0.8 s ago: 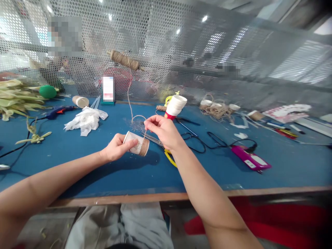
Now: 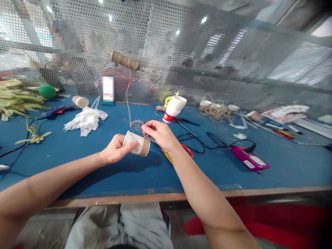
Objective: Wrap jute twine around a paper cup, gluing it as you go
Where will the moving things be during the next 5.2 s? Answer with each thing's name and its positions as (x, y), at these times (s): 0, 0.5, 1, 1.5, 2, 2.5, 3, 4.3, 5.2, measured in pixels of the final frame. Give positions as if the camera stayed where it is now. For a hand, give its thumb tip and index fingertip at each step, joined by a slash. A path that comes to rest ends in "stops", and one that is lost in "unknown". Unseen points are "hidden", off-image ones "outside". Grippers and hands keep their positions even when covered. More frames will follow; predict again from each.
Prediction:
white paper cup partly wrapped in twine: (137, 144) (138, 144) (137, 143) (135, 138) (133, 136) (131, 137) (131, 137) (130, 138) (130, 140)
left hand: (137, 143)/(128, 152) (137, 143)/(125, 153) (137, 142)/(128, 152) (135, 138)/(137, 145) (134, 131)/(136, 136) (133, 129)/(135, 134) (135, 133)/(137, 136) (134, 134)/(134, 138) (133, 135)/(133, 140)
right hand: (141, 127)/(144, 130) (140, 129)/(141, 132) (138, 130)/(140, 133) (146, 124)/(142, 130) (141, 137)/(141, 130) (140, 136)/(140, 130) (138, 137)/(138, 133) (161, 128)/(162, 130) (154, 138)/(156, 142)

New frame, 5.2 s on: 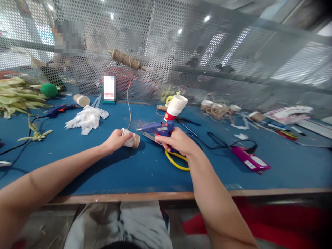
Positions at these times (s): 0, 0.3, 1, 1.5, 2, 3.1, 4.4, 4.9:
blue hot glue gun: (160, 129) (160, 132) (159, 134) (160, 135) (160, 135) (159, 138) (156, 132) (157, 132)
right hand: (155, 137)/(157, 141) (154, 139)/(159, 146) (155, 142)/(159, 148) (155, 143)/(160, 149) (155, 144)/(160, 151) (156, 147)/(160, 152) (153, 141)/(157, 146) (154, 140)/(158, 146)

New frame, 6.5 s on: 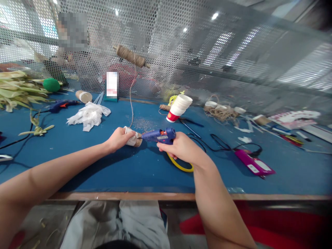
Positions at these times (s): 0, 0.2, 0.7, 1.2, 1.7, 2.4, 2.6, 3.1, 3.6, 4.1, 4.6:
blue hot glue gun: (163, 136) (163, 134) (161, 131) (158, 130) (162, 121) (165, 124) stops
jute twine strand: (132, 112) (132, 112) (133, 112) (132, 112) (132, 110) (135, 111) (131, 115) (140, 111) (138, 111) stops
left hand: (135, 133)/(136, 138) (135, 132)/(135, 139) (135, 133)/(135, 140) (136, 134)/(135, 140) (139, 136)/(136, 144) (141, 142)/(134, 148) (142, 135)/(139, 142) (142, 135)/(140, 142) (141, 137)/(140, 143) (140, 137)/(139, 143) (141, 133)/(140, 139)
right hand: (158, 145)/(162, 151) (158, 142)/(162, 149) (156, 139)/(160, 146) (154, 138)/(158, 143) (161, 123)/(162, 128) (138, 133)/(140, 133) (145, 127)/(145, 122) (146, 127)/(145, 124) (144, 130)/(143, 127) stops

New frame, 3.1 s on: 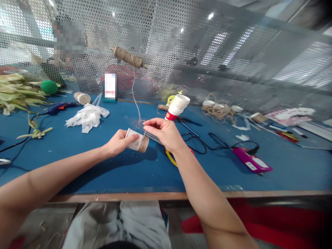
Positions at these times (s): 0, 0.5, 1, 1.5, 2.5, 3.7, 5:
white paper cup partly wrapped in twine: (137, 140) (138, 140) (137, 140) (137, 140) (132, 131) (135, 133) (133, 137)
jute twine strand: (139, 112) (137, 111) (134, 111) (135, 111) (135, 109) stops
left hand: (141, 136)/(139, 142) (140, 137)/(138, 144) (139, 137)/(138, 144) (140, 133)/(139, 140) (134, 125)/(137, 128) (136, 130)/(138, 134) (136, 133)/(135, 138)
right hand: (144, 128)/(144, 124) (143, 130)/(142, 128) (142, 131)/(141, 129) (142, 130)/(141, 129) (139, 135)/(141, 133) (143, 127)/(141, 127) (161, 130)/(164, 129)

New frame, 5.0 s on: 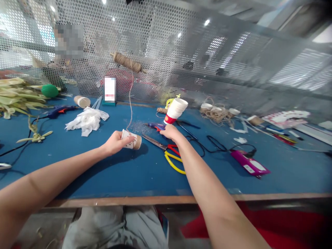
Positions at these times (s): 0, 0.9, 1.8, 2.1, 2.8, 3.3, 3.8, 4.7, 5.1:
blue hot glue gun: (159, 128) (156, 135) (155, 139) (156, 139) (156, 140) (156, 140) (155, 141) (156, 138) (156, 136)
left hand: (135, 137)/(134, 142) (131, 133)/(131, 139) stops
right hand: (160, 133)/(162, 132) (150, 142)/(152, 147) (151, 145)/(156, 151) (151, 146)/(156, 152) (151, 147)/(156, 153) (151, 147)/(155, 153) (151, 148)/(156, 153) (151, 145)/(155, 151) (150, 144)/(154, 150)

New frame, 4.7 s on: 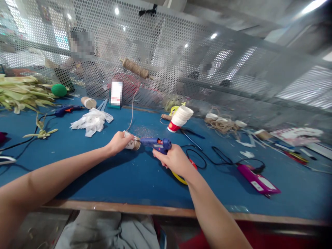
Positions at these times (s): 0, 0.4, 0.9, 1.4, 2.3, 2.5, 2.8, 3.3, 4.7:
white paper cup partly wrapped in twine: (132, 142) (133, 142) (132, 142) (132, 141) (132, 142) (133, 142) (134, 141) (138, 146) (136, 149)
blue hot glue gun: (159, 144) (160, 142) (159, 142) (158, 146) (158, 142) (157, 141) (161, 130) (157, 131) hidden
jute twine strand: (132, 116) (132, 115) (133, 115) (132, 115) (133, 114) (133, 114) (134, 114) (136, 116) (142, 119)
left hand: (134, 137)/(134, 142) (134, 137)/(133, 143) (134, 137)/(133, 142) (134, 136)/(134, 141) (134, 136)/(134, 142) (134, 136)/(132, 144) (135, 136)/(134, 143) (140, 147)/(134, 153) (140, 140)/(138, 148)
right hand: (154, 151)/(157, 157) (154, 150)/(157, 156) (153, 149)/(156, 156) (153, 153)/(157, 158) (153, 149)/(157, 155) (153, 148)/(156, 154) (156, 137)/(159, 139) (155, 132)/(160, 137) (148, 130)/(149, 132)

